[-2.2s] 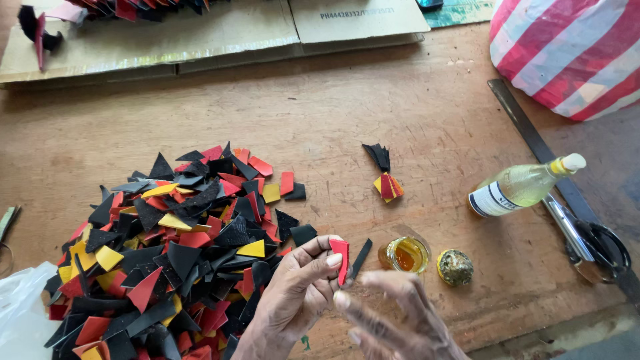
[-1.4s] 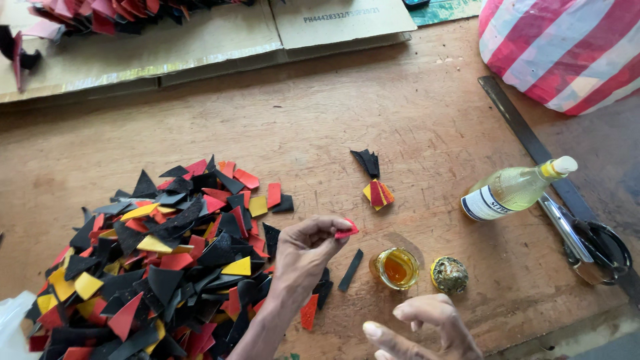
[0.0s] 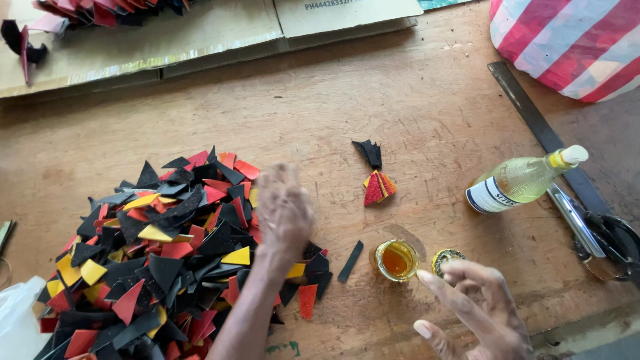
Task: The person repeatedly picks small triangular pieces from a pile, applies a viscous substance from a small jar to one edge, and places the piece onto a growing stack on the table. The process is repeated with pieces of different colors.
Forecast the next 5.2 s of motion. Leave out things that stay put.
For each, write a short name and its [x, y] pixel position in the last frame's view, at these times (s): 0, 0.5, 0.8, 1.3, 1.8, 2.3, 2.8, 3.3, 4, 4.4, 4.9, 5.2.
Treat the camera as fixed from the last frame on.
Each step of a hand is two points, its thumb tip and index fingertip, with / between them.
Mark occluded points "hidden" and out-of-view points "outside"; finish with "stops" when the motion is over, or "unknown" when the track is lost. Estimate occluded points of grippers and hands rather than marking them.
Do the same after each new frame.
orange-red leather piece: [282, 205] [289, 223] [294, 235] [321, 257] [334, 285] [335, 287] [332, 282] [327, 271] [337, 285] [333, 284] [360, 198] [371, 187]
left hand: [301, 191]/[294, 175] [294, 217]/[280, 205] [297, 230]/[300, 217] [322, 255]/[326, 238] [331, 274]/[341, 257] [334, 277]/[344, 260] [331, 274]/[340, 257] [333, 263]/[333, 246] [336, 270]/[343, 255] [333, 271]/[341, 250] [352, 209]/[357, 204] [362, 202]/[369, 196]
right hand: [421, 325]/[427, 278] [389, 291]/[392, 250] [410, 302]/[415, 260] [420, 352]/[443, 291] [353, 353]/[364, 257] [355, 339]/[364, 264] [346, 345]/[344, 289] [385, 347]/[392, 278] [354, 340]/[362, 267] [351, 348]/[349, 298] [388, 337]/[382, 319] [395, 345]/[389, 323]

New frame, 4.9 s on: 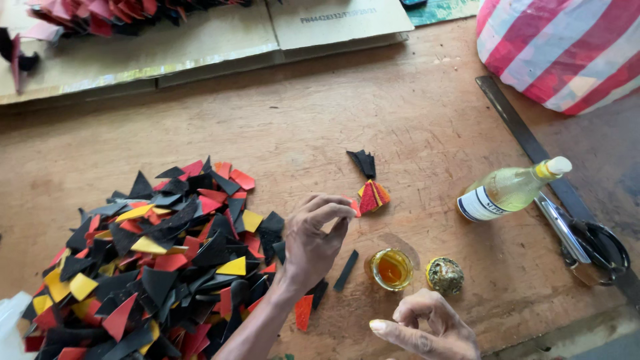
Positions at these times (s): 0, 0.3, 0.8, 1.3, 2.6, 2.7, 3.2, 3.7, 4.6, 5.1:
orange-red leather piece: [355, 207] [366, 196] stops
yellow leather piece: [251, 221] [251, 221] [251, 221] [251, 221] [280, 221] [291, 232] [314, 277] [327, 291] [322, 282] [323, 290]
left hand: [346, 218]/[352, 213] [356, 211]/[363, 205] [347, 214]/[351, 203] [243, 221]/[252, 189] [284, 224]/[280, 197] [292, 237]/[292, 213] [317, 270]/[322, 253] [325, 276]/[326, 266] [326, 275]/[322, 258] [328, 277]/[326, 261]
right hand: [384, 347]/[378, 328] [390, 354]/[385, 332] outside/[395, 320] [422, 325]/[424, 270] [431, 313]/[448, 278] [439, 333]/[472, 289] [352, 351]/[360, 264] [348, 355]/[350, 276] [357, 348]/[366, 275] [348, 333]/[351, 285]

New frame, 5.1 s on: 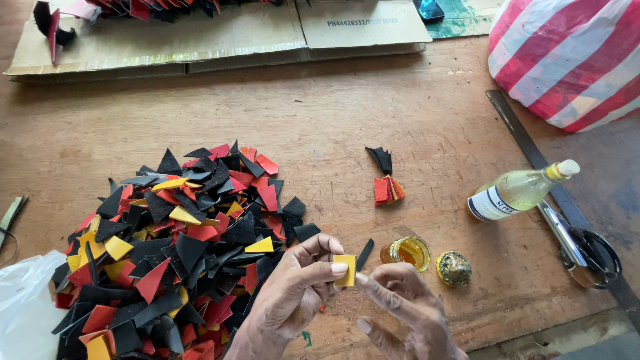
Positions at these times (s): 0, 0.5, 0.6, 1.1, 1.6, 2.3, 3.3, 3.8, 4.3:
yellow leather piece: [344, 270] [347, 275] [343, 263] [373, 199] [371, 192] stops
pointed black leather piece: [307, 233] [307, 233] [307, 233] [307, 233] [307, 233] hidden [341, 284] [343, 287] [338, 254]
left hand: [342, 265]/[339, 251] [342, 272]/[342, 255] [337, 261]/[339, 245] [359, 210]/[365, 206] [348, 207]/[366, 200] [303, 245]/[302, 231] [330, 274]/[335, 260] [334, 276]/[338, 261] [329, 253]/[331, 241]
right hand: [357, 321]/[365, 272] [357, 326]/[369, 277] [352, 328]/[352, 293] [393, 339]/[398, 311] [410, 338]/[418, 305] [403, 296]/[402, 257] [350, 357]/[365, 268] [352, 342]/[364, 275] [366, 337]/[390, 272]

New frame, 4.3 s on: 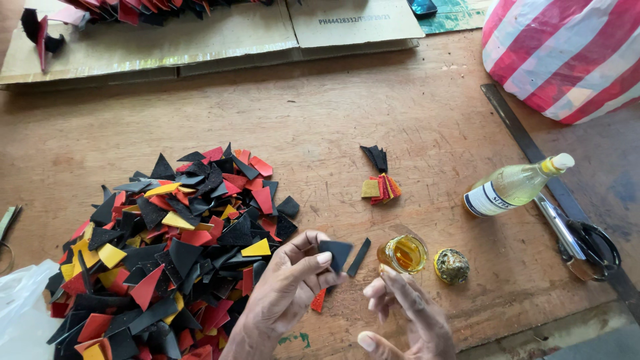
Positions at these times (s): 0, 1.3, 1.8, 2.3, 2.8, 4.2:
pointed black leather piece: [335, 254] [339, 265] [342, 289] [337, 282] [339, 278] [369, 157]
left hand: [327, 253]/[328, 241] [333, 266]/[332, 258] [336, 287]/[343, 274] [333, 280]/[339, 269] [333, 276]/[339, 264] [356, 173]/[355, 161]
right hand: [366, 336]/[387, 271] [396, 339]/[413, 273] [353, 339]/[361, 284] [344, 347]/[343, 316] [344, 335]/[350, 309] [355, 347]/[362, 342]

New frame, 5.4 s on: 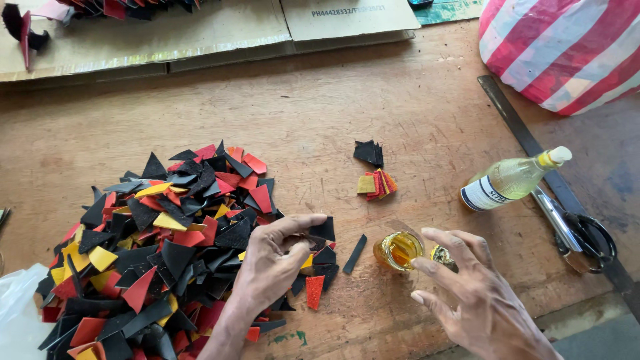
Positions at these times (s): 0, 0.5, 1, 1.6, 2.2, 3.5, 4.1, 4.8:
squarish black leather piece: [322, 229] [326, 260] [341, 272] [340, 280] [337, 278] [340, 266] [339, 261] [349, 244]
left hand: [307, 242]/[322, 222] [327, 249]/[323, 241] [336, 267]/[343, 254] [335, 273]/[341, 259] [333, 274]/[339, 261] [335, 265]/[335, 254] [333, 260]/[332, 249] [334, 247]/[334, 234]
right hand: [415, 297]/[415, 260] [420, 320]/[438, 274] [363, 339]/[366, 256] [347, 334]/[359, 270] [352, 340]/[348, 294] [351, 325]/[365, 255] [349, 329]/[349, 287] [351, 334]/[364, 281]

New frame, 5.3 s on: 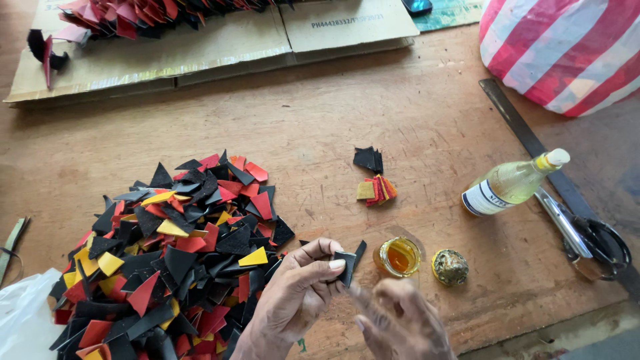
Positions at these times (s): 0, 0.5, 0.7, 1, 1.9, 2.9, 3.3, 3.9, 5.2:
squarish black leather piece: [344, 267] [337, 239] [349, 187] [365, 159] stops
tapered red leather piece: [262, 205] [262, 205] [262, 205] [262, 205] hidden [285, 214] [316, 247] [339, 280] [337, 271]
left hand: [339, 262]/[341, 255] [334, 239]/[327, 231] [341, 201]/[342, 195] [351, 171]/[355, 165] [295, 155]/[294, 159] [281, 222]/[279, 212] [311, 243]/[316, 223] [330, 276]/[335, 264] [333, 279]/[334, 256]
right hand: [353, 318]/[356, 282] [346, 340]/[355, 317] [354, 338]/[373, 333] [349, 349]/[362, 337] [407, 347]/[408, 304] [412, 305]/[413, 264] [427, 333]/[454, 276] [343, 344]/[360, 256] [344, 340]/[343, 291]

